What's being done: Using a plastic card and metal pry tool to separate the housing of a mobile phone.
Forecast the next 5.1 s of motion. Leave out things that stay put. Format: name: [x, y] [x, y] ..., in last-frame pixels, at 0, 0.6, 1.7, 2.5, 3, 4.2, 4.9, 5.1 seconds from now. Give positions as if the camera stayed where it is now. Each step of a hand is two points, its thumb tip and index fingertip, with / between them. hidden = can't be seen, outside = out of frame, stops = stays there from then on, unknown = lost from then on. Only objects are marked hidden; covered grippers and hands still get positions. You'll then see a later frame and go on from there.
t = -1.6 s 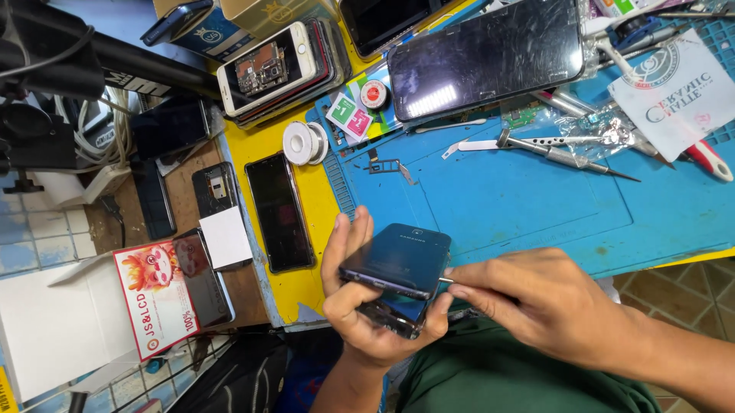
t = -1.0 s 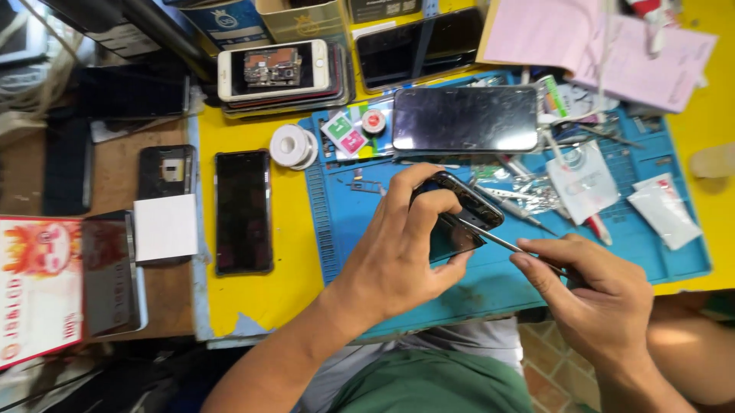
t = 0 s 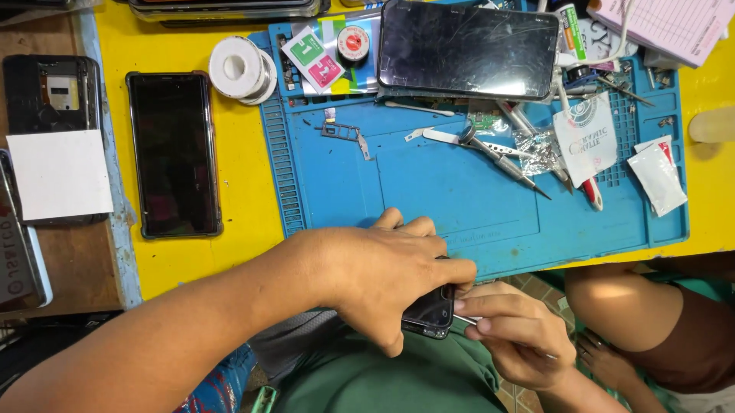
dark Samsung phone body: [423, 321] [441, 301] [458, 273] [453, 274] [453, 278] [416, 329] [405, 339] [390, 344]
dark blue phone screen panel: [427, 303] [433, 285] [402, 254] [399, 254] [398, 254] [383, 277] [380, 264] [381, 264]
flat metal pry tool: [488, 328] [479, 305] [547, 320] [496, 338] [505, 332] [441, 207] stops
left hand: [395, 351]/[446, 298] [401, 311]/[430, 279] [438, 291]/[417, 285] [432, 282]/[422, 274] [426, 281]/[421, 269] [390, 297]/[370, 311] [388, 311]/[394, 317] [383, 317]/[391, 318]
right hand: [475, 329]/[482, 328] [482, 313]/[491, 310] [552, 337]/[562, 332] [479, 322]/[465, 297] [470, 310]/[461, 284] [433, 306]/[417, 274] [441, 300]/[419, 266] [444, 289]/[424, 260]

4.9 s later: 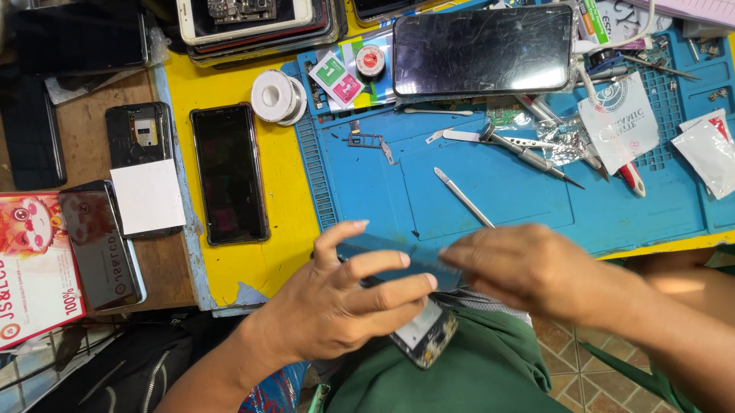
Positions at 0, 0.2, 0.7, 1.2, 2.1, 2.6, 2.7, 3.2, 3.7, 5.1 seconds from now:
dark Samsung phone body: [413, 324] [400, 328] [350, 332] [338, 318] [302, 295] [359, 275] [367, 269] [380, 266] stops
dark blue phone screen panel: [400, 259] [400, 259] [383, 260] [386, 255] [324, 239] [344, 232] [337, 233] [322, 247] [338, 241] [348, 198]
flat metal pry tool: [465, 200] [465, 200] [465, 200] [465, 200] [465, 200] [465, 200] [465, 200] [465, 200] [465, 200] [381, 271]
left hand: [408, 302]/[415, 308] [404, 308]/[411, 309] [366, 336]/[378, 328] [364, 333]/[374, 326] [324, 259]/[313, 219] [336, 240]/[340, 218] [328, 238]/[336, 216] [323, 242]/[337, 223] [312, 255]/[334, 217] [326, 223]/[318, 207]
right hand: [460, 291]/[436, 260] [463, 281]/[442, 255] [454, 278]/[428, 250] [467, 263]/[445, 238] [332, 256]/[313, 231] [384, 350]/[365, 339] [399, 336]/[383, 326] [409, 244]/[407, 231] [541, 317]/[542, 312] [366, 263]/[366, 263]

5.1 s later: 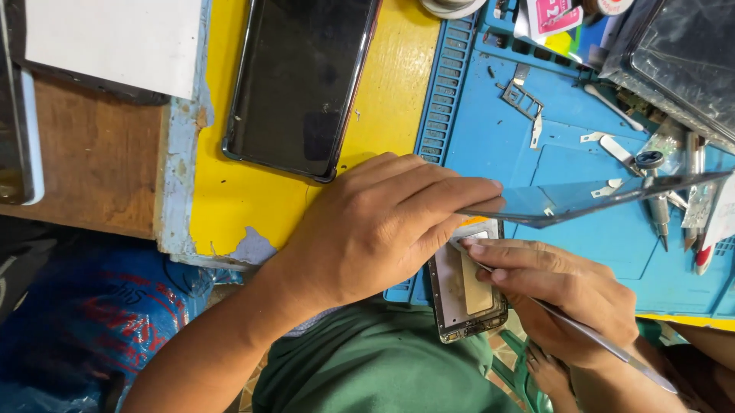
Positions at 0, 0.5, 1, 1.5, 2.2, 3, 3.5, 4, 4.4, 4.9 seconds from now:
dark blue phone screen panel: [563, 202] [569, 206] [575, 206] [573, 203] [573, 198] [565, 203] [572, 175] [569, 172] [570, 171] [571, 183]
flat metal pry tool: [568, 321] [540, 356] [474, 254] [562, 322] [531, 328] [569, 292] [585, 279] [592, 263] [594, 279] [552, 305]
left hand: [466, 208]/[493, 190] [469, 216]/[492, 185] [464, 207]/[490, 191] [463, 205]/[483, 194] [454, 221]/[481, 193] [451, 221]/[483, 197] [461, 204]/[484, 184] [464, 203]/[478, 180] [461, 205]/[478, 181] [465, 199]/[483, 189]
right hand: [497, 282]/[495, 281] [495, 315]/[479, 288] [469, 296]/[479, 307] [486, 270]/[510, 273] [477, 277]/[503, 294] [498, 263]/[499, 268] [491, 270]/[512, 268] [499, 264]/[513, 256] [497, 272]/[508, 261] [481, 266]/[515, 291]

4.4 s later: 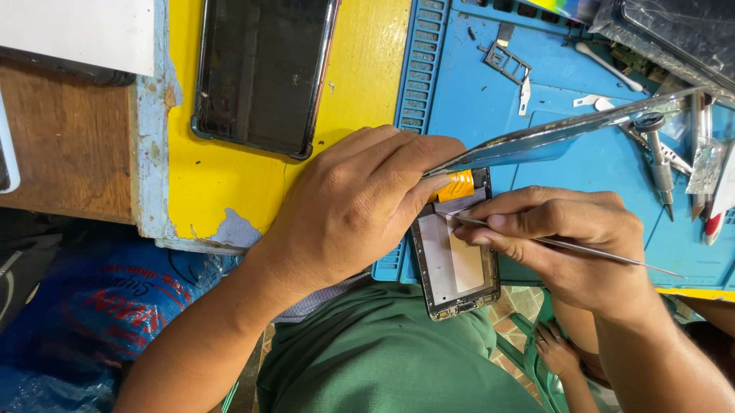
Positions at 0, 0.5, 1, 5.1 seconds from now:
dark blue phone screen panel: [549, 138] [548, 149] [546, 147] outside
flat metal pry tool: [560, 244] [529, 272] [532, 271] hidden
left hand: [441, 180]/[452, 153] [442, 173]/[457, 161] [442, 174]/[455, 159] outside
right hand: [481, 249]/[491, 237] [464, 244]/[499, 268] [465, 247]/[489, 256] unknown

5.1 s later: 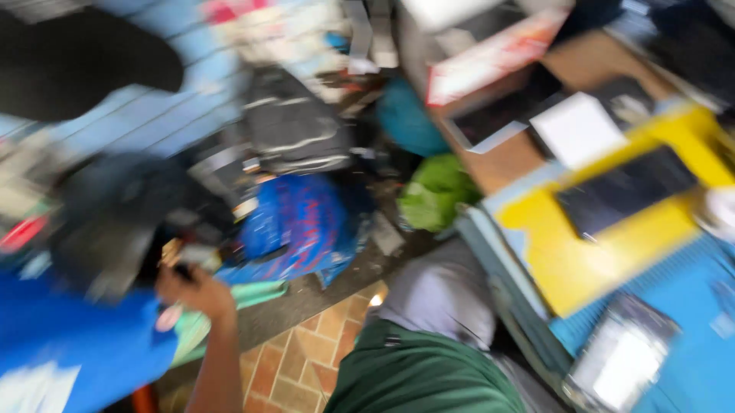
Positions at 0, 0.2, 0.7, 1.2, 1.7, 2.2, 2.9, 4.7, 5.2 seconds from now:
left hand: [195, 266]/[173, 261] [328, 290]/[321, 279] [459, 307]/[455, 272] [461, 334]/[485, 325] [458, 336]/[480, 324] [467, 337]/[490, 328] [630, 276]/[662, 279] [469, 352]/[476, 351] [455, 346]/[468, 346]

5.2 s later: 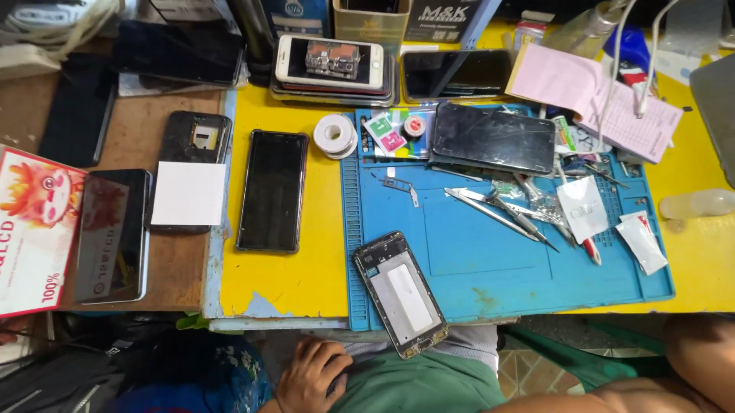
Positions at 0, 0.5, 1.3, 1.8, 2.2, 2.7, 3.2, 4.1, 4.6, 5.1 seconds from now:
dark Samsung phone body: [401, 294] [401, 294] [401, 294] [401, 294] [401, 294] [409, 290] [415, 297] [420, 290] [423, 296] [431, 295]
left hand: [343, 377]/[350, 364] [343, 376]/[352, 362] [345, 376]/[356, 361] [346, 375]/[357, 359] [347, 373]/[356, 358] [349, 374]/[356, 353] [353, 369]/[357, 356] [397, 250]/[385, 252] [390, 248]/[396, 259] [408, 237]/[410, 262]
right hand: outside [456, 362]/[486, 386] [460, 352]/[498, 385] [462, 356]/[481, 374] [459, 350]/[498, 385] [450, 344]/[423, 354] [447, 347]/[430, 369] [440, 354]/[427, 367] [436, 370]/[428, 369] [437, 368]/[433, 369]

